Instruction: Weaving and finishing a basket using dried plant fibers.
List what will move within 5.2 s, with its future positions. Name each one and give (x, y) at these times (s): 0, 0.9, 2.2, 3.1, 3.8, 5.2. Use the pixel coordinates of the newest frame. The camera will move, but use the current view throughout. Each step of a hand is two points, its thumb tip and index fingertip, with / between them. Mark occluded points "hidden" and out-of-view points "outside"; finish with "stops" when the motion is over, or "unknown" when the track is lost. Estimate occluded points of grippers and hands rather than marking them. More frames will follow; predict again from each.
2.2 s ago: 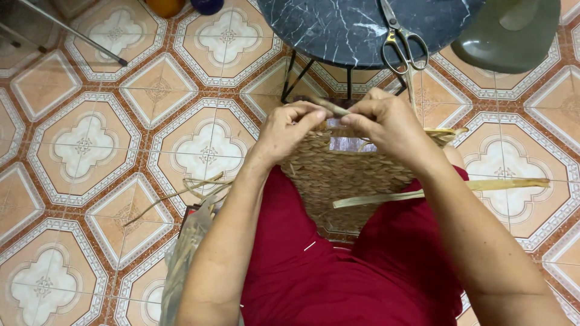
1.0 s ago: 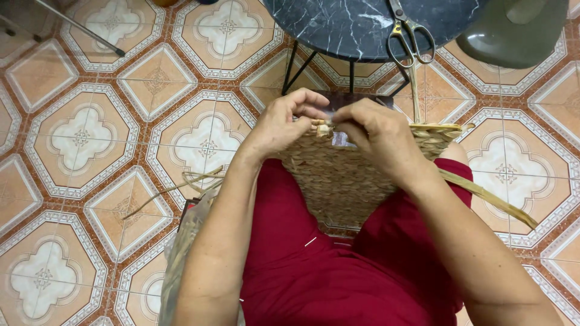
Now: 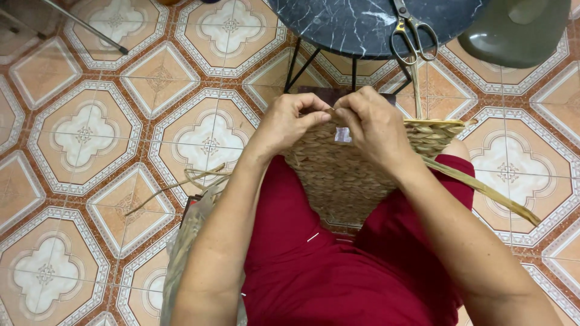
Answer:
left hand: (328, 118)/(329, 112) (330, 113)/(325, 114) (331, 113)/(316, 111) (330, 112)/(321, 115) (324, 130)/(313, 117) (320, 130)/(312, 117)
right hand: (339, 112)/(344, 106) (338, 94)/(333, 84) (327, 113)/(328, 113) (328, 114)/(322, 121) (327, 114)/(323, 121) (326, 118)/(322, 123)

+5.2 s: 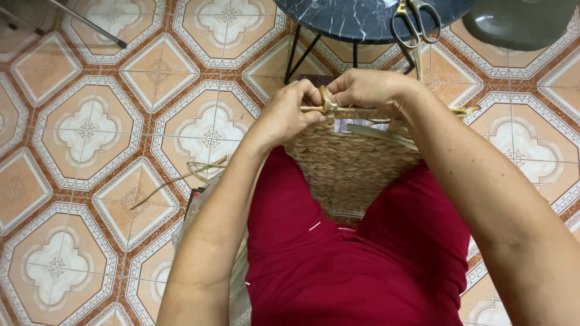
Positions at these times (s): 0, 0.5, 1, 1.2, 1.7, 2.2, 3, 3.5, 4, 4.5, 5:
short dried fiber strand: (324, 95) (327, 95) (329, 103) (330, 103) (335, 104) (341, 119) (339, 99) (337, 90) (334, 90) (339, 88) (337, 95)
left hand: (322, 117)/(313, 103) (329, 104)/(321, 104) (327, 97)/(320, 106) (329, 95)/(322, 108) (333, 98)/(320, 102) (325, 110)/(332, 105) (335, 96)/(325, 105) (324, 112)/(318, 99) (327, 113)/(322, 102) (338, 104)/(329, 97) (337, 113)/(328, 106)
right hand: (327, 104)/(324, 110) (332, 105)/(329, 113) (323, 116)/(333, 111) (331, 108)/(337, 110) (336, 134)/(327, 112) (356, 135)/(349, 129) (352, 93)/(337, 80) (348, 87)/(344, 82) (339, 91)/(336, 89) (342, 88)/(341, 87) (343, 99)/(340, 95)

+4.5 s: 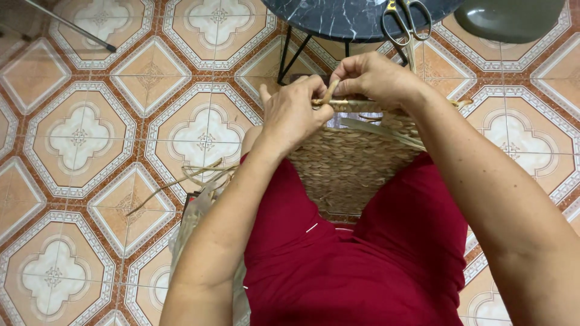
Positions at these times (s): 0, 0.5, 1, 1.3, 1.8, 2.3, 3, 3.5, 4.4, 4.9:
short dried fiber strand: (331, 90) (330, 97) (325, 94) stops
left hand: (330, 106)/(321, 100) (330, 115)/(320, 108) (324, 114)/(311, 97) (324, 116)/(313, 99) (324, 121)/(319, 116) (321, 117)/(318, 115) (326, 130)/(327, 115) (326, 134)/(330, 117) (325, 119)/(322, 115) (325, 124)/(319, 124)
right hand: (333, 90)/(332, 88) (335, 100)/(332, 96) (328, 103)/(324, 102) (330, 103)/(324, 109) (328, 104)/(327, 109) (328, 103)/(325, 109) (333, 103)/(329, 107) (329, 104)/(326, 109) (329, 105)/(326, 108) (333, 97)/(327, 97)

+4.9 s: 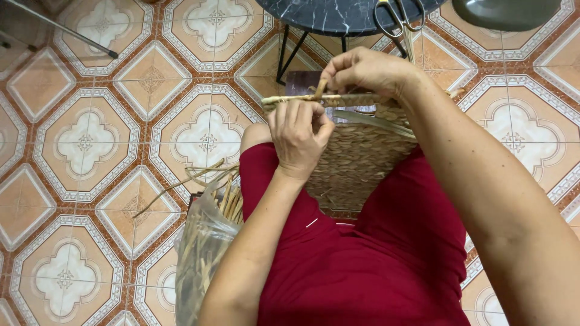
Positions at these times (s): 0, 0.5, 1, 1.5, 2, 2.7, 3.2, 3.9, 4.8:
short dried fiber strand: (320, 89) (318, 89) (321, 88) (320, 93) (320, 89) (320, 94) (326, 107) (316, 106) (317, 102)
left hand: (322, 115)/(316, 115) (326, 119)/(324, 105) (322, 126)/(327, 104) (323, 113)/(321, 107) (323, 100)/(319, 105) (333, 112)/(318, 116) (330, 115)/(322, 127) (315, 113)/(307, 115) (311, 104)/(305, 100)
right hand: (330, 88)/(324, 87) (324, 93)/(322, 96) (334, 81)/(336, 92) (331, 99)/(331, 101) (328, 90)/(329, 96) (333, 88)/(328, 90) (332, 108)/(328, 94) (323, 112)/(322, 105) (329, 103)/(331, 94)

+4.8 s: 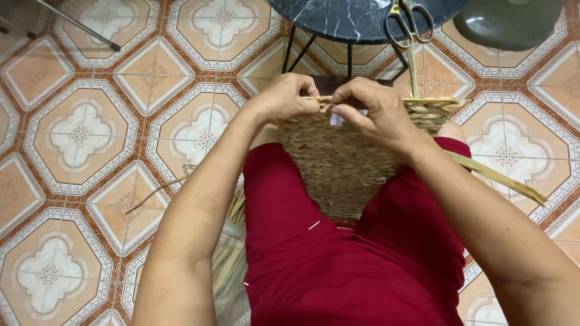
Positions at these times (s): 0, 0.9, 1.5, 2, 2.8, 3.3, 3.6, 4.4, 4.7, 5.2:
short dried fiber strand: (325, 107) (323, 100) (324, 98) (321, 98) (316, 99) hidden hidden hidden hidden hidden
left hand: (317, 108)/(311, 105) (317, 104)/(315, 101) (316, 106)/(312, 100) (318, 109)/(314, 102) (310, 102)/(314, 103) (311, 98)/(319, 100) (315, 101)/(319, 103) (294, 82)/(299, 82) (294, 82)/(297, 84) (328, 110)/(325, 104)
right hand: (337, 109)/(340, 100) (325, 104)/(330, 93) (335, 103)/(339, 95) (333, 104)/(337, 99) (324, 119)/(318, 106) (328, 126)/(319, 105) (325, 115)/(323, 104) (326, 111)/(328, 87) (328, 105)/(330, 95) (337, 108)/(345, 100)

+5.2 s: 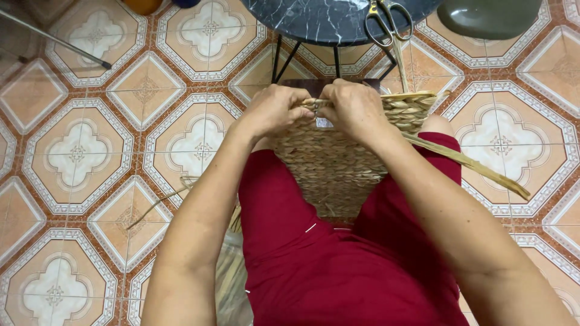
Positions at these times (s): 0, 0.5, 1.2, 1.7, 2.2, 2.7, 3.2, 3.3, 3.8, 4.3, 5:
long dried fiber strip: (449, 153) (449, 153) (449, 153) (449, 153) (449, 153) (473, 143) (388, 127) (388, 127) hidden hidden hidden
left hand: (312, 114)/(309, 108) (326, 114)/(318, 105) (317, 109)/(315, 105) (320, 113)/(314, 104) (351, 107)/(349, 101) (378, 98)/(375, 97) (378, 99)/(381, 92) (372, 96)/(372, 86) (388, 100)/(382, 93) (335, 91)/(341, 84) (236, 222)/(234, 225)
right hand: (321, 111)/(329, 103) (347, 90)/(336, 80) (336, 93)/(330, 84) (393, 74)/(385, 67) (410, 100)/(415, 79) (417, 118)/(437, 97) (384, 96)/(386, 86) (386, 95)/(387, 89) (403, 89)/(406, 87) (396, 94)/(397, 93) (391, 94)/(393, 92)

